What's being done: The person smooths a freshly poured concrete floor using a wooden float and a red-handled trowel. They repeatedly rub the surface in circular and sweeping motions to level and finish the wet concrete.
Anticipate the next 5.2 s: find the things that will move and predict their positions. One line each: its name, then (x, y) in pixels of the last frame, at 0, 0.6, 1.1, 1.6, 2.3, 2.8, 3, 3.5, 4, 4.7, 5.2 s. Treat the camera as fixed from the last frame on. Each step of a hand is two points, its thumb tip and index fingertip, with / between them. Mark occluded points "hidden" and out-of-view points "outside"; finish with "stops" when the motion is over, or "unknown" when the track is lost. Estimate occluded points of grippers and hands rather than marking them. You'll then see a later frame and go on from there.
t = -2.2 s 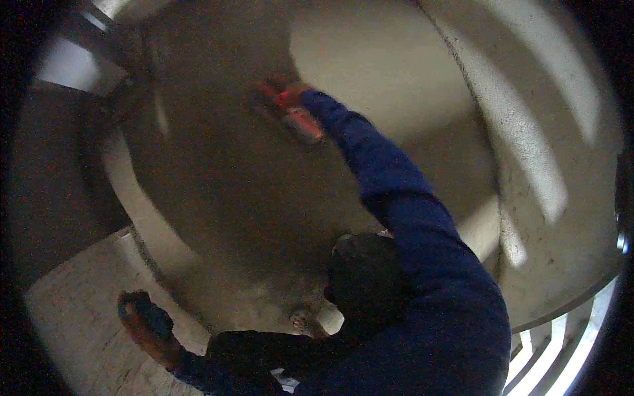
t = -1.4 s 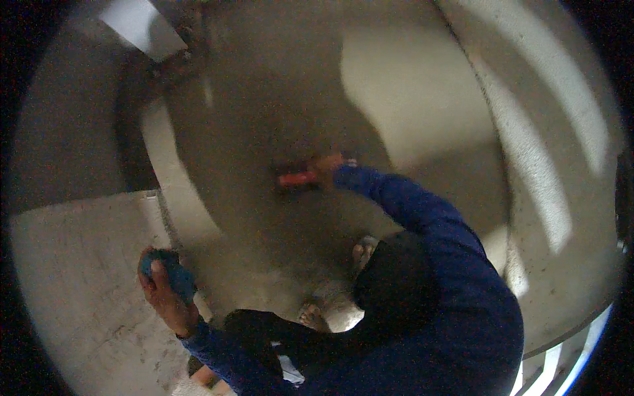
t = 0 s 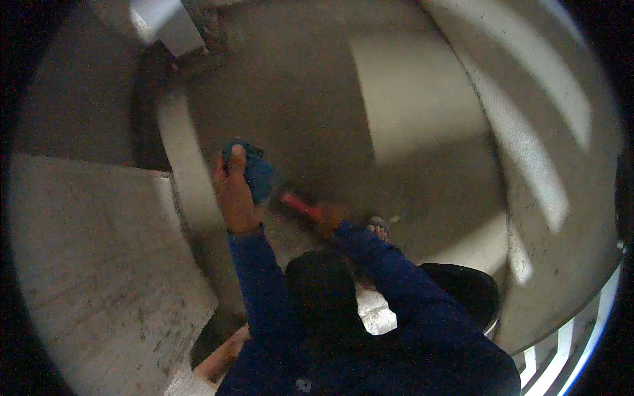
red-handled steel trowel: (315, 213) (415, 217) (417, 253) (352, 196) (408, 204) (296, 219) (307, 258) (327, 216) (414, 280) (346, 252) (431, 297)
blue sponge: (253, 171) (291, 215) (358, 176) (400, 181) (355, 154) (350, 164) (364, 165) (393, 160) (462, 210) (455, 199) (385, 265)
left hand: (243, 148)/(247, 149) (305, 203)/(291, 198) (380, 164)/(358, 150) (424, 164)/(402, 152) (370, 127)/(356, 126) (368, 135)/(351, 132) (386, 138)/(366, 133) (418, 146)/(396, 131) (481, 202)/(470, 193) (476, 191)/(464, 184) (393, 262)/(389, 249)
right hand: (317, 220)/(315, 211) (412, 228)/(421, 220) (422, 256)/(421, 258) (355, 204)/(357, 204) (407, 201)/(408, 197) (291, 221)/(292, 218) (297, 264)/(297, 257) (316, 225)/(327, 213) (411, 279)/(414, 281) (348, 258)/(348, 254) (428, 302)/(429, 302)

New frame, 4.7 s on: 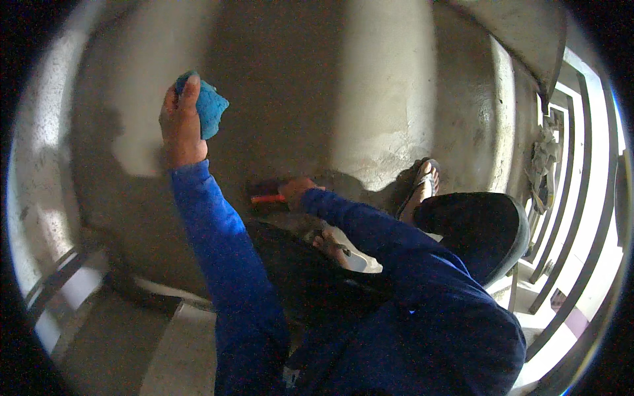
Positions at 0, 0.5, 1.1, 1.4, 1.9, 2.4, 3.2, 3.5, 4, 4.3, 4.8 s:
red-handled steel trowel: (285, 193) (400, 119) (320, 126) (285, 208) (315, 158) (451, 166) (502, 179) (457, 164) (372, 159) (338, 175) (461, 165)
blue sponge: (204, 105) (313, 164) (295, 144) (282, 130) (255, 100) (372, 110) (415, 142) (407, 106) (425, 99) (411, 86) (400, 89)
left hand: (192, 79)/(196, 81) (311, 156)/(302, 148) (258, 273)/(255, 276) (257, 267)/(253, 269) (258, 84)/(253, 75) (392, 95)/(379, 88) (432, 135)/(422, 130) (427, 92)/(415, 87) (449, 85)/(429, 71) (431, 72)/(417, 67) (422, 74)/(403, 66)
right hand: (291, 196)/(290, 190) (403, 127)/(405, 124) (326, 136)/(330, 129) (273, 219)/(273, 214) (304, 169)/(309, 159) (449, 162)/(455, 164) (502, 178)/(505, 177) (465, 161)/(467, 162) (372, 161)/(371, 157) (330, 182)/(331, 177) (458, 165)/(462, 165)

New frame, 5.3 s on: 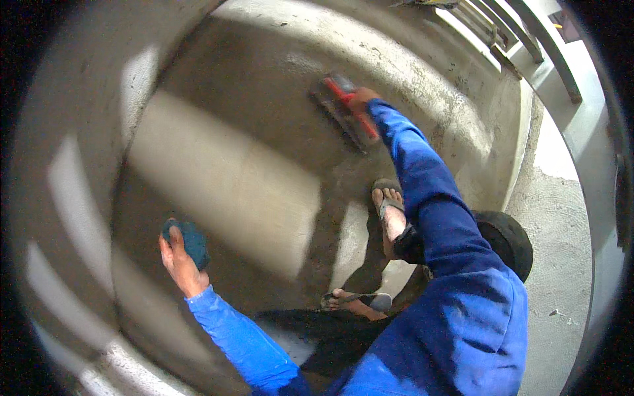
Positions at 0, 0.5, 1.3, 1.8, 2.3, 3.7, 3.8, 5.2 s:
red-handled steel trowel: (347, 112) (276, 193) (293, 188) (309, 124) (302, 177) (311, 217) (310, 205) (285, 225)
blue sponge: (187, 244) (190, 237) (186, 244) (180, 263) (184, 244) (185, 254) (183, 256) (188, 231)
left hand: (170, 227)/(169, 224) (173, 223)/(174, 217) (168, 228)/(169, 221) (163, 251)/(164, 242) (166, 231)/(168, 223) (163, 241)/(166, 231) (163, 243)/(166, 232) (170, 214)/(173, 207)
right hand: (347, 106)/(351, 102) (282, 191)/(280, 185) (307, 190)/(303, 182) (312, 116)/(316, 112) (311, 173)/(307, 168) (315, 212)/(312, 207) (317, 203)/(314, 198) (277, 234)/(281, 230)

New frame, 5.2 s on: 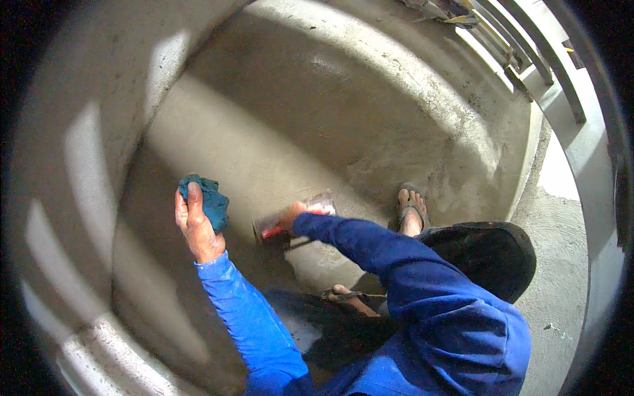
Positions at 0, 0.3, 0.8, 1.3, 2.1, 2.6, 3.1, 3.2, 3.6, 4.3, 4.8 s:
red-handled steel trowel: (293, 219) (307, 180) (372, 176) (359, 126) (291, 204) (368, 123) (397, 116) (363, 113) (320, 140) (371, 127) (302, 220)
blue sponge: (206, 202) (205, 205) (219, 186) (206, 213) (206, 206) (211, 203) (207, 209) (204, 212) (204, 214) (198, 224) (199, 222)
left hand: (192, 183)/(194, 178) (192, 186)/(196, 185) (204, 166)/(210, 165) (192, 194)/(195, 191) (191, 189)/(192, 182) (198, 183)/(202, 182) (193, 190)/(194, 184) (192, 192)/(194, 185) (190, 196)/(191, 189) (181, 209)/(182, 198) (182, 205)/(185, 193)
right hand: (285, 226)/(289, 223) (310, 176)/(310, 174) (375, 164)/(367, 160) (361, 117)/(365, 116) (293, 211)/(296, 206) (360, 122)/(372, 115) (400, 116)/(405, 113) (367, 122)/(367, 110) (325, 140)/(320, 137) (374, 121)/(379, 116) (304, 225)/(301, 219)

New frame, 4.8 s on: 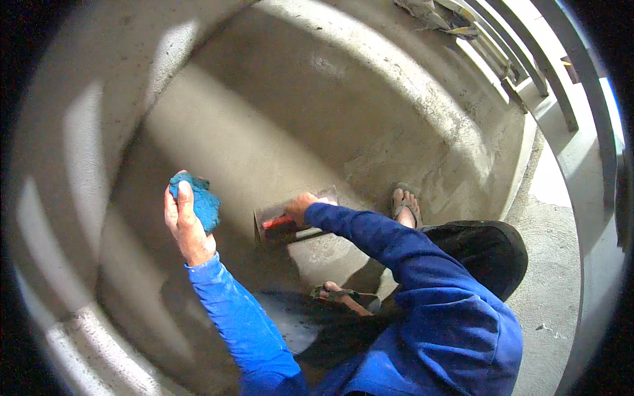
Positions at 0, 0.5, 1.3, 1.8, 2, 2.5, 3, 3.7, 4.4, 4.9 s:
red-handled steel trowel: (296, 215) (321, 156) (302, 154) (292, 233) (279, 235) (398, 147) (380, 155) (354, 172) (456, 98) (412, 114)
blue sponge: (197, 202) (199, 202) (200, 194) (196, 199) (198, 197) (195, 196) (189, 210) (208, 184) (400, 136) (314, 181)
left hand: (182, 182)/(185, 173) (183, 183)/(185, 175) (185, 177)/(188, 172) (180, 181)/(184, 173) (182, 176)/(185, 170) (179, 177)/(180, 170) (174, 189)/(175, 178) (199, 163)/(203, 163) (401, 143)/(399, 141) (323, 171)/(315, 165)
right hand: (298, 220)/(295, 214) (327, 155)/(320, 151) (307, 143)/(308, 141) (287, 240)/(290, 234) (278, 252)/(278, 237) (390, 147)/(397, 144) (382, 152)/(387, 148) (355, 173)/(359, 167) (461, 93)/(466, 91) (410, 112)/(420, 107)

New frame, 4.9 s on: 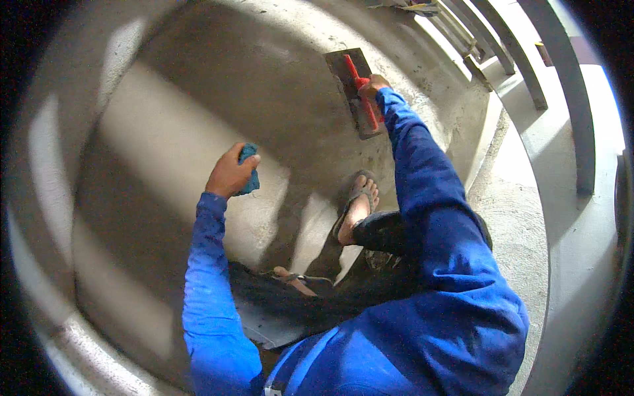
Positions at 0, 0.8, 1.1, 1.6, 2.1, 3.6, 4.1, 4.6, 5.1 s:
red-handled steel trowel: (358, 92) (320, 129) (370, 108) (268, 195) (286, 144) (252, 233) (255, 187) (365, 105) (242, 210)
blue sponge: (248, 168) (219, 164) (203, 173) (188, 173) (187, 174) (196, 175) (207, 175) (200, 183) (180, 192)
left hand: (254, 158)/(249, 152) (216, 151)/(220, 138) (197, 161)/(200, 140) (177, 163)/(183, 133) (180, 163)/(182, 142) (189, 165)/(190, 141) (202, 164)/(201, 141) (197, 173)/(197, 148) (174, 187)/(174, 157)
right hand: (355, 90)/(367, 85) (316, 137)/(324, 131) (372, 110)/(378, 103) (267, 199)/(270, 197) (283, 137)/(286, 139) (245, 233)/(250, 231) (248, 184)/(252, 181) (362, 104)/(369, 102) (241, 215)/(240, 209)

